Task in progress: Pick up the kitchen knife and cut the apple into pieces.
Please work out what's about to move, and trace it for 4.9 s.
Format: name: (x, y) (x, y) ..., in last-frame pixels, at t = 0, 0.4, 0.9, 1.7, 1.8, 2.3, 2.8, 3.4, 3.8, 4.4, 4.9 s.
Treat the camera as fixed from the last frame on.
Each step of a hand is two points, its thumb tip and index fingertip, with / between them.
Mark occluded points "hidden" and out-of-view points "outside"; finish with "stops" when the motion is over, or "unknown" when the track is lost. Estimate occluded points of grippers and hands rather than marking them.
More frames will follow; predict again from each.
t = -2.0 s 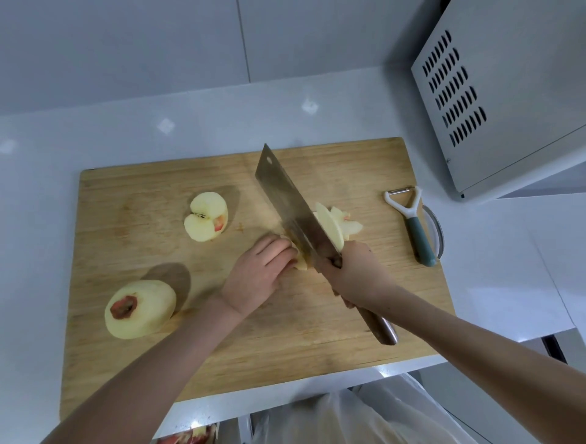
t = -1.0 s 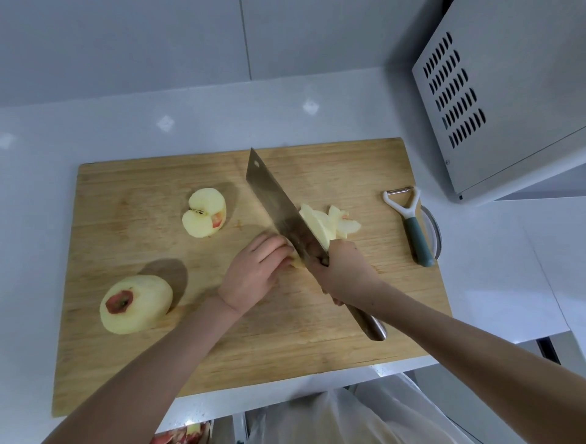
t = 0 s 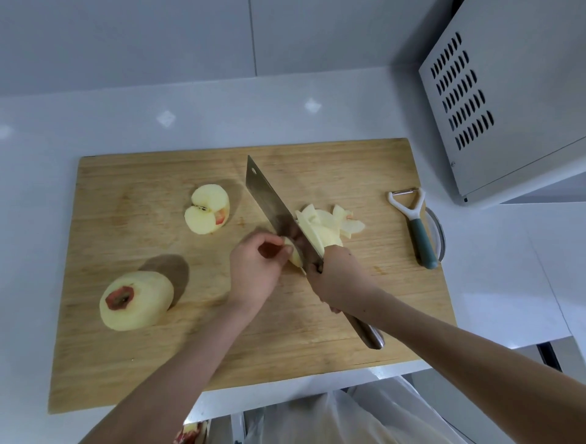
cleaver with wooden handle: (289, 229) (298, 225) (297, 231) (303, 212) (316, 210) (318, 212) (357, 239) (417, 205) (391, 181) (370, 171) (308, 203)
pile of thin apple slices: (323, 229) (323, 229) (323, 229) (323, 229) (323, 229) (365, 214) (369, 233) (343, 244) (357, 229) (368, 210) (368, 210)
left hand: (291, 246)/(286, 241) (291, 249)/(285, 242) (290, 250)/(285, 243) (293, 245)/(286, 242) (290, 237)/(279, 235) (364, 232)/(370, 225) (371, 225)/(369, 216) (316, 203)/(313, 200) (351, 217)/(325, 205) (274, 202)/(263, 192) (235, 219)/(210, 196)
right hand: (313, 263)/(322, 274) (322, 266)/(329, 274) (318, 266)/(329, 268) (323, 258)/(337, 264) (344, 265)/(347, 247) (358, 268)/(368, 237) (389, 277)/(392, 254) (468, 254)/(480, 220) (417, 236)/(437, 204) (399, 223)/(407, 196) (332, 239)/(342, 259)

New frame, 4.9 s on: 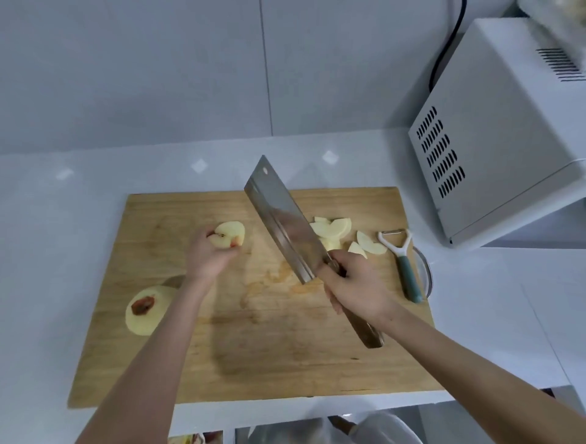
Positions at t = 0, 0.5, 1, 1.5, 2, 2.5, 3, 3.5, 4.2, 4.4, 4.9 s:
cleaver with wooden handle: (298, 233) (302, 227) (290, 224) (286, 214) (287, 221) (288, 219) (287, 226) (289, 223) (294, 232) (296, 236) (306, 203)
peeled apple half: (228, 235) (248, 249) (244, 250) (240, 240) (240, 240) (241, 236) (242, 242) (245, 240) (250, 249) stops
left hand: (243, 248)/(224, 228) (256, 258)/(250, 231) (261, 242)/(257, 228) (248, 224)/(253, 218) (255, 224)/(258, 221) (259, 224)/(260, 222) (260, 229)/(261, 227) (260, 227)/(266, 226) (247, 228)/(268, 234) (238, 226)/(271, 227) (249, 232)/(268, 231)
right hand: (316, 264)/(323, 280) (326, 257)/(333, 274) (312, 254)/(318, 274) (307, 251)/(316, 273) (309, 256)/(321, 282) (311, 257)/(323, 280) (309, 261)/(320, 279) (307, 264)/(315, 282) (312, 267)/(317, 279) (315, 262)/(336, 279) (336, 245)/(351, 269)

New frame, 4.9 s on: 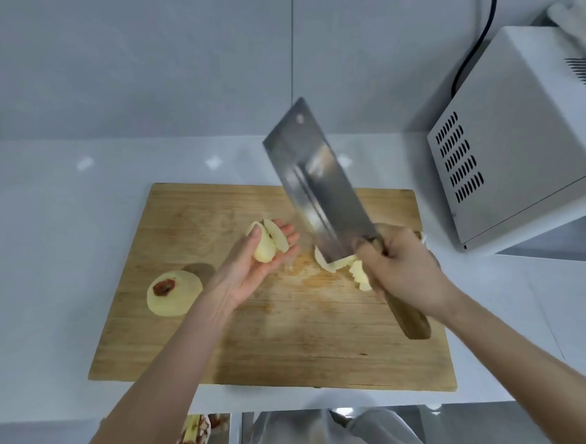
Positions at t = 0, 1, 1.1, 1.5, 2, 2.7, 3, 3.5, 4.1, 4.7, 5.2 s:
cleaver with wooden handle: (328, 197) (288, 246) (282, 248) (268, 250) (264, 240) (317, 217) (321, 216) (315, 223) (319, 219) (319, 225) (319, 230)
peeled apple half: (267, 240) (270, 240) (272, 243) (267, 244) (258, 239) (262, 247) (267, 245) (269, 251) (273, 247) (274, 251) (272, 252)
left hand: (271, 222)/(286, 224) (294, 257)/(286, 219) (283, 249)/(292, 222) (281, 251)/(283, 224) (273, 241)/(269, 216) (267, 245)/(269, 226) (270, 226)/(279, 223) (282, 245)/(284, 228) (291, 237)/(294, 227) (295, 245)/(294, 237) (289, 241)/(290, 241)
right hand: (355, 239)/(368, 262) (328, 286)/(339, 299) (325, 286)/(337, 301) (314, 289)/(326, 304) (307, 284)/(315, 299) (332, 258)/(345, 285) (333, 258)/(342, 281) (330, 263)/(341, 286) (330, 262)/(341, 284) (333, 262)/(347, 286) (331, 255)/(352, 272)

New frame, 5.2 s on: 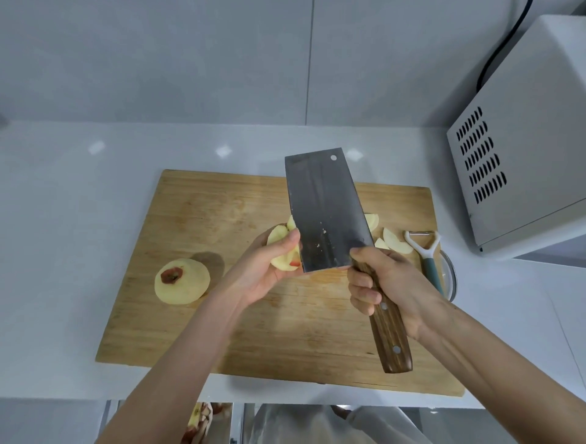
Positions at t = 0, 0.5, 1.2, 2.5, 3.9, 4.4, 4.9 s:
cleaver with wooden handle: (333, 225) (264, 283) (133, 440) (320, 241) (310, 252) (300, 243) (308, 250)
peeled apple half: (283, 245) (221, 322) outside (280, 262) (298, 269) stops
left hand: (302, 236)/(302, 235) (244, 315)/(242, 295) outside (296, 274)/(275, 242) (291, 282)/(297, 270) (294, 274)/(297, 271) (294, 274)/(296, 269)
right hand: (344, 252)/(366, 271) (290, 310)/(291, 320) outside (336, 262)/(347, 279) (333, 281)/(341, 294) (322, 273)/(332, 284) (333, 284)/(340, 297)

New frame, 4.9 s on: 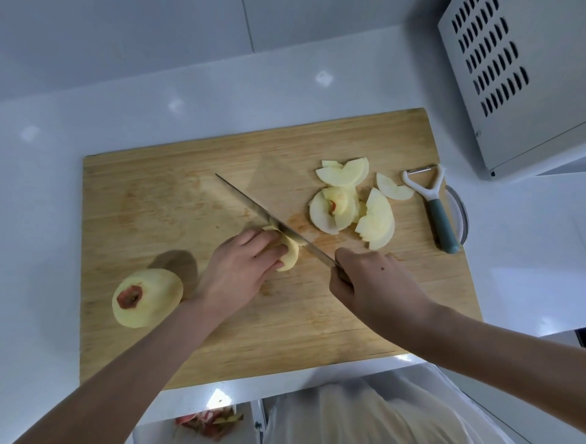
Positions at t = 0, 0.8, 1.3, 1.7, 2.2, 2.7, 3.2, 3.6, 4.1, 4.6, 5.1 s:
cleaver with wooden handle: (289, 232) (285, 231) (283, 220) (282, 232) (277, 214) (270, 230) (277, 227) (267, 227) (275, 231) (279, 224) (276, 234)
right hand: (329, 267)/(339, 281) (327, 264)/(337, 278) (319, 255)/(332, 271) (323, 264)/(337, 280) (316, 252)/(332, 267) (306, 258)/(320, 271) (320, 262)/(333, 277) (305, 257)/(318, 271) (316, 264)/(327, 280) (308, 254)/(320, 270) (318, 266)/(330, 282)

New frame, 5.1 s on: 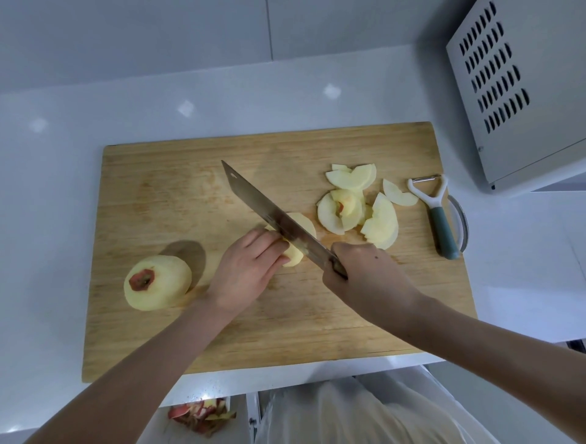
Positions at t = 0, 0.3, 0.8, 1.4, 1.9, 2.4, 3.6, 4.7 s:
cleaver with wooden handle: (287, 227) (278, 225) (283, 225) (289, 214) (305, 212) (327, 227) (345, 211) (273, 229)
peeled apple half: (292, 247) (293, 245) (290, 246) (283, 251) (290, 255) (290, 255) (290, 255) (278, 255)
left hand: (286, 252)/(283, 241) (285, 252)/(279, 243) (283, 253)/(278, 243) (283, 253)/(278, 245) (321, 236)/(297, 214) (374, 245)/(369, 213) (256, 199)/(256, 198) (276, 245)/(267, 241)
right hand: (326, 260)/(337, 275) (309, 256)/(320, 270) (320, 260)/(334, 276) (315, 246)/(325, 259) (347, 260)/(354, 240) (385, 276)/(387, 252) (374, 248)/(390, 272) (306, 256)/(318, 274)

